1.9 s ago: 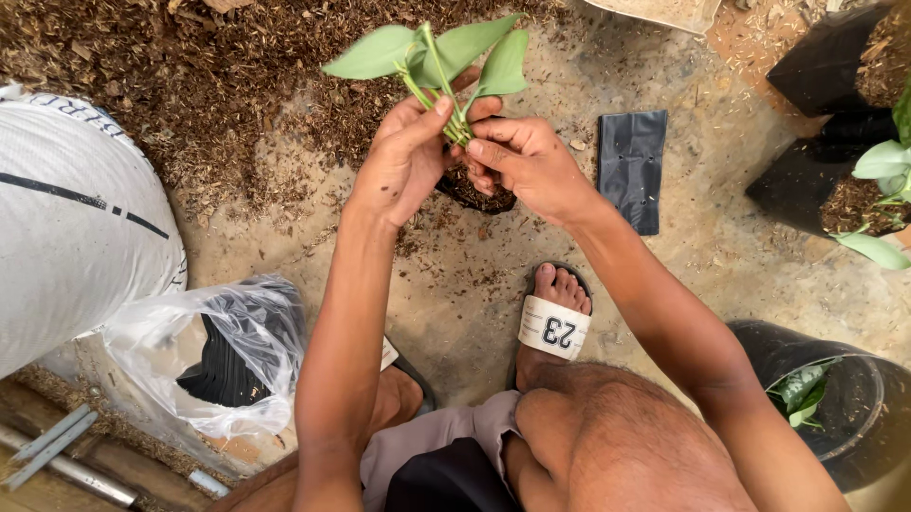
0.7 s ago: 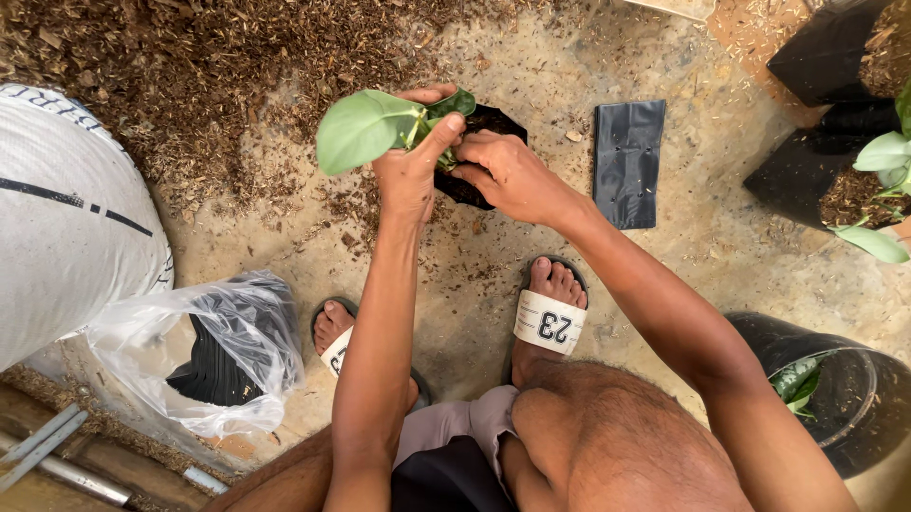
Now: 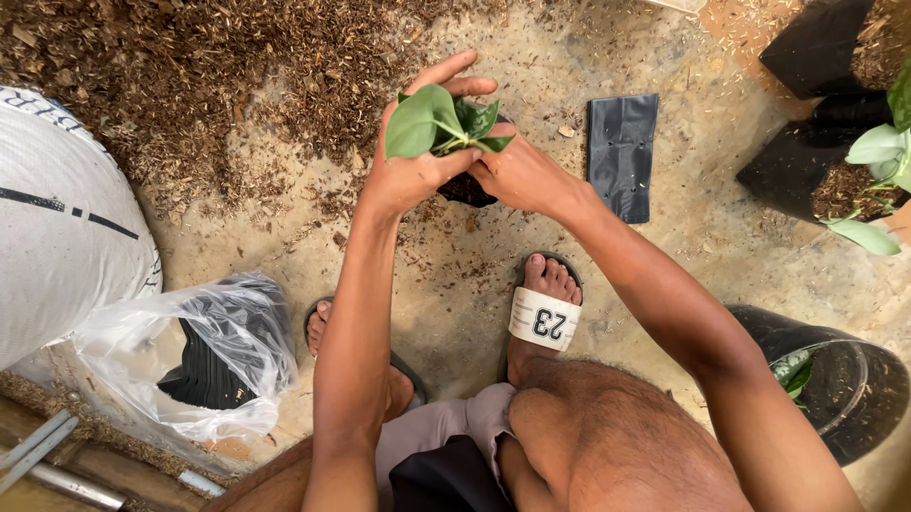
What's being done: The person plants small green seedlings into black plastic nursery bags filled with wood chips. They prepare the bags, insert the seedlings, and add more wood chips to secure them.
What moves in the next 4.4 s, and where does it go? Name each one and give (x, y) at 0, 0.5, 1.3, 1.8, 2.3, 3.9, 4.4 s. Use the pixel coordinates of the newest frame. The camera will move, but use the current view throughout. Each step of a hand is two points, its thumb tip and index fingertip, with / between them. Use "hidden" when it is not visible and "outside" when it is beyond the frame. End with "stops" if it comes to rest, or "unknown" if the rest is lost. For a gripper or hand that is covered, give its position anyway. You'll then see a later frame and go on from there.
green seedling bunch: (444, 128) (457, 138) (441, 146) (444, 147) (455, 151) (471, 198) (488, 220)
handful of wood chips: hidden hidden hidden hidden hidden outside (450, 104)
left hand: (473, 155)/(470, 58) (477, 167)/(491, 103) (474, 139)/(472, 119) (480, 141)/(478, 121) (482, 140)/(479, 123) (472, 175)/(483, 159) (485, 195)/(494, 180)
right hand: (467, 164)/(466, 153) (480, 169)/(463, 155) (462, 168)/(464, 156) (475, 167)/(478, 159) (472, 166)/(473, 146) outside (478, 124)/(455, 64)

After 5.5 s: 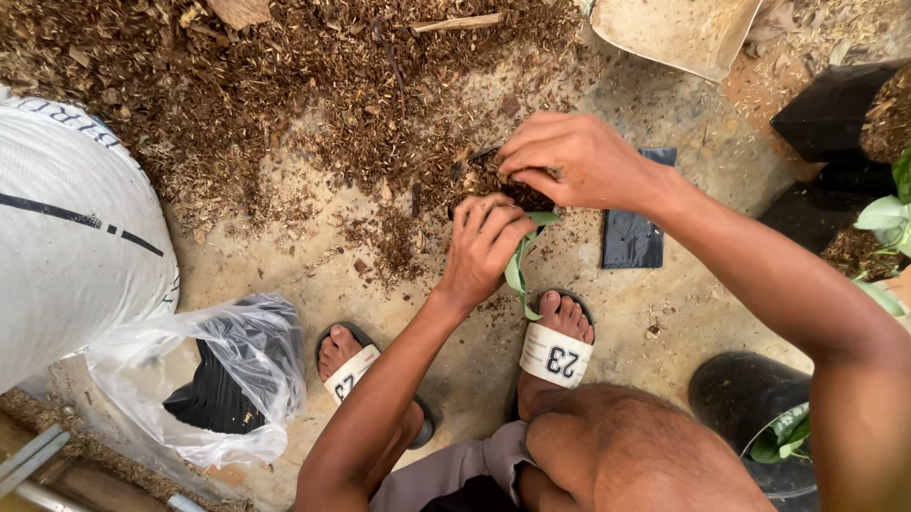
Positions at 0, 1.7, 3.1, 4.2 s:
green seedling bunch: (522, 260) (501, 211) (492, 197) (478, 194)
left hand: (524, 235)/(529, 219) (521, 204)/(514, 184) (516, 217)/(491, 147) (493, 246)/(472, 171)
right hand: (518, 179)/(509, 174) (566, 41)/(567, 17) (519, 249)/(518, 243) (531, 228)/(542, 208)

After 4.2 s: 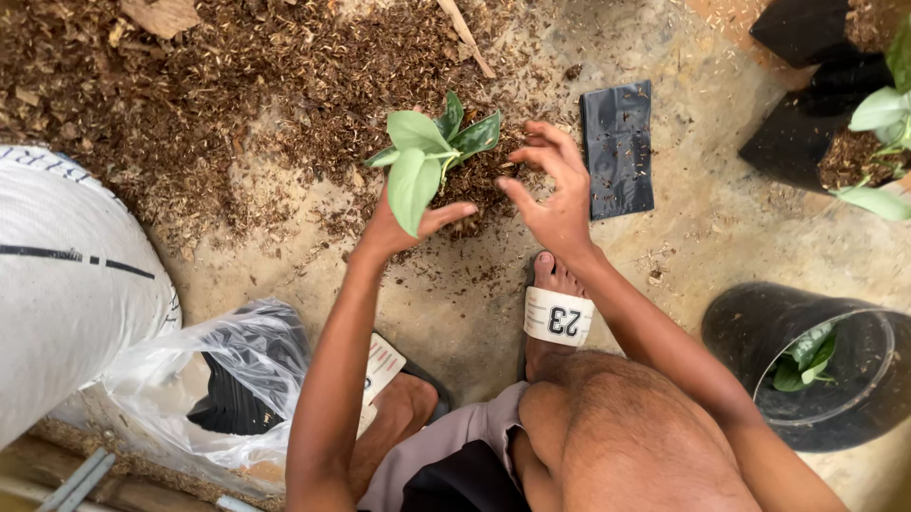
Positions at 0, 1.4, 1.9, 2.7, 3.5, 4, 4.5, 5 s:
green seedling bunch: (433, 154) (451, 144) (458, 150) (452, 150) (452, 150) (452, 150) (452, 153) (453, 143)
left hand: (466, 206)/(434, 134) (455, 191)/(444, 144) (465, 177)/(457, 150) (473, 185)/(435, 149) (474, 178)/(434, 146) (467, 194)/(400, 160) (482, 186)/(431, 150) (436, 153)/(444, 127)
right hand: (501, 182)/(509, 158) (485, 192)/(477, 147) (491, 182)/(476, 139) (489, 173)/(477, 118) (508, 184)/(492, 162) (499, 213)/(484, 190) (504, 148)/(504, 123) (504, 113)/(510, 112)

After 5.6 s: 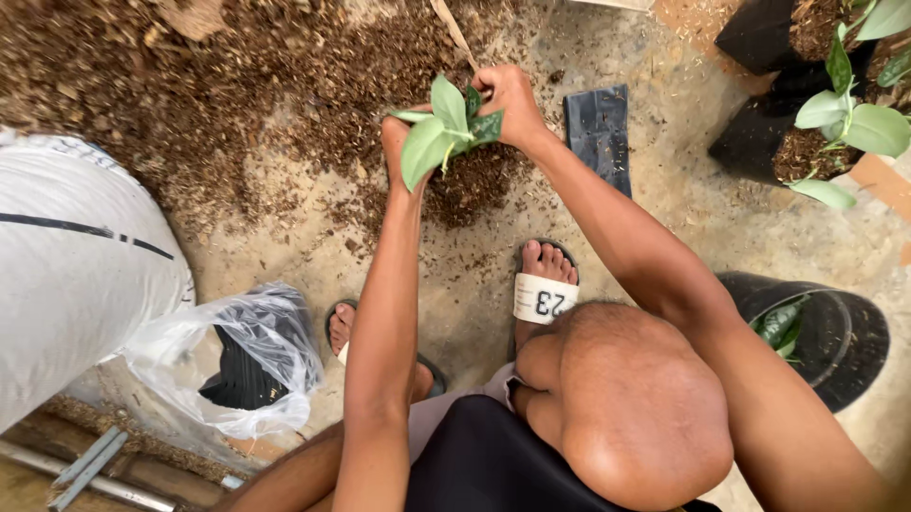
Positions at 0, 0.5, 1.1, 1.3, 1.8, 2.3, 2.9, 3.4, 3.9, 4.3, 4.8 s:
green seedling bunch: (446, 129) (440, 146) (445, 144) (444, 142) (432, 146) (750, 93) (834, 62) (861, 52) outside outside outside
black nursery bag filled with wood chips: (464, 154) (463, 175) (470, 172) (466, 171) (446, 177) (675, 137) (735, 109) (744, 104) (764, 96) (799, 72) (778, 82)
black nursery bag with plant: (787, 145) (787, 145) (787, 145) (787, 145) (787, 145) (787, 145) (787, 145) (809, 157) (783, 160) (815, 138) (841, 134)
black nursery bag with plant: (790, 31) (790, 31) (790, 31) (790, 31) (790, 31) (790, 31) (790, 31) outside outside outside outside
black nursery bag with plant: (826, 80) (826, 80) (826, 80) (826, 80) (826, 80) (826, 80) (826, 80) (835, 86) (814, 89) (846, 67) (860, 70)
left hand: (454, 105)/(452, 96) (443, 126)/(441, 105) (451, 168)/(410, 134) (476, 178)/(409, 143) (405, 171)/(405, 144) (700, 79)/(712, 71) (767, 37)/(784, 20) outside outside outside outside
right hand: (463, 104)/(457, 91) (461, 122)/(445, 91) (468, 149)/(460, 112) (480, 164)/(489, 106) (494, 155)/(488, 113) (758, 123)/(755, 103) (803, 129)/(810, 116) outside outside outside outside

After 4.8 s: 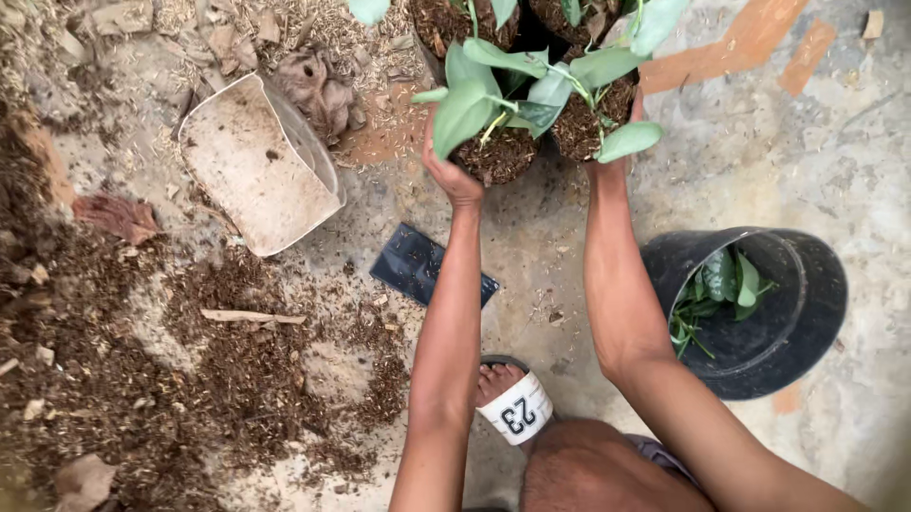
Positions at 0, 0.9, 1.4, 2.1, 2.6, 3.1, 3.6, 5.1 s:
green seedling bunch: (474, 102) (422, 248) stops
black nursery bag filled with wood chips: (492, 145) (468, 167) stops
black nursery bag with plant: (463, 24) hidden hidden (387, 139) stops
empty black nursery bag: (424, 265) (426, 287) (518, 270) (512, 271) (512, 271) (512, 271) (455, 316) (363, 349)
empty black nursery bag: hidden (424, 300) (515, 275) (512, 271) (512, 271) (512, 271) (452, 322) (443, 295)
left hand: (413, 102)/(425, 50) (456, 348)/(430, 309) (356, 409)/(327, 390) (325, 464)/(292, 439) (144, 490)/(134, 457) (188, 447)/(199, 446) (385, 373)/(334, 347) (330, 374)/(302, 360)
right hand: (616, 26)/outside (399, 324)/(394, 312) (481, 311)/(500, 273) (127, 439)/(83, 405) outside/(51, 503) (379, 348)/(403, 334) (430, 344)/(434, 341) (428, 298)/(438, 292)

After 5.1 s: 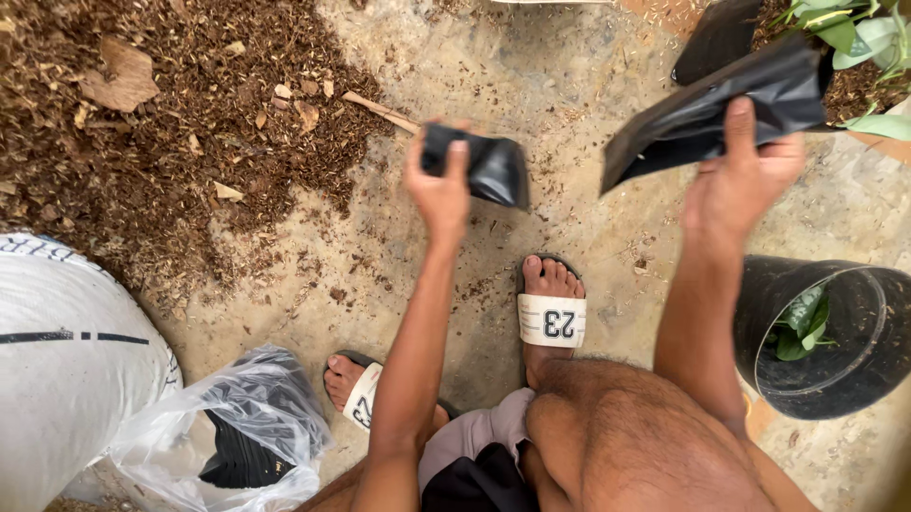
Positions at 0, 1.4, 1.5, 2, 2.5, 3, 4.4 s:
empty black nursery bag: (478, 166) (519, 165) (517, 173) (509, 141) (532, 115) (537, 93) (568, 126)
empty black nursery bag: (712, 114) (634, 166) stops
left hand: (475, 148)/(452, 119) (517, 169)/(525, 121) (514, 179)/(523, 122) (460, 142)/(461, 108) (517, 151)/(531, 124) (576, 186)/(589, 150) (479, 102)/(519, 35)
right hand: (731, 92)/(741, 94) (534, 198)/(552, 133) (527, 180)/(536, 148) (552, 133)/(580, 108) (529, 174)/(521, 169) (516, 136)/(508, 130) (535, 115)/(526, 101)

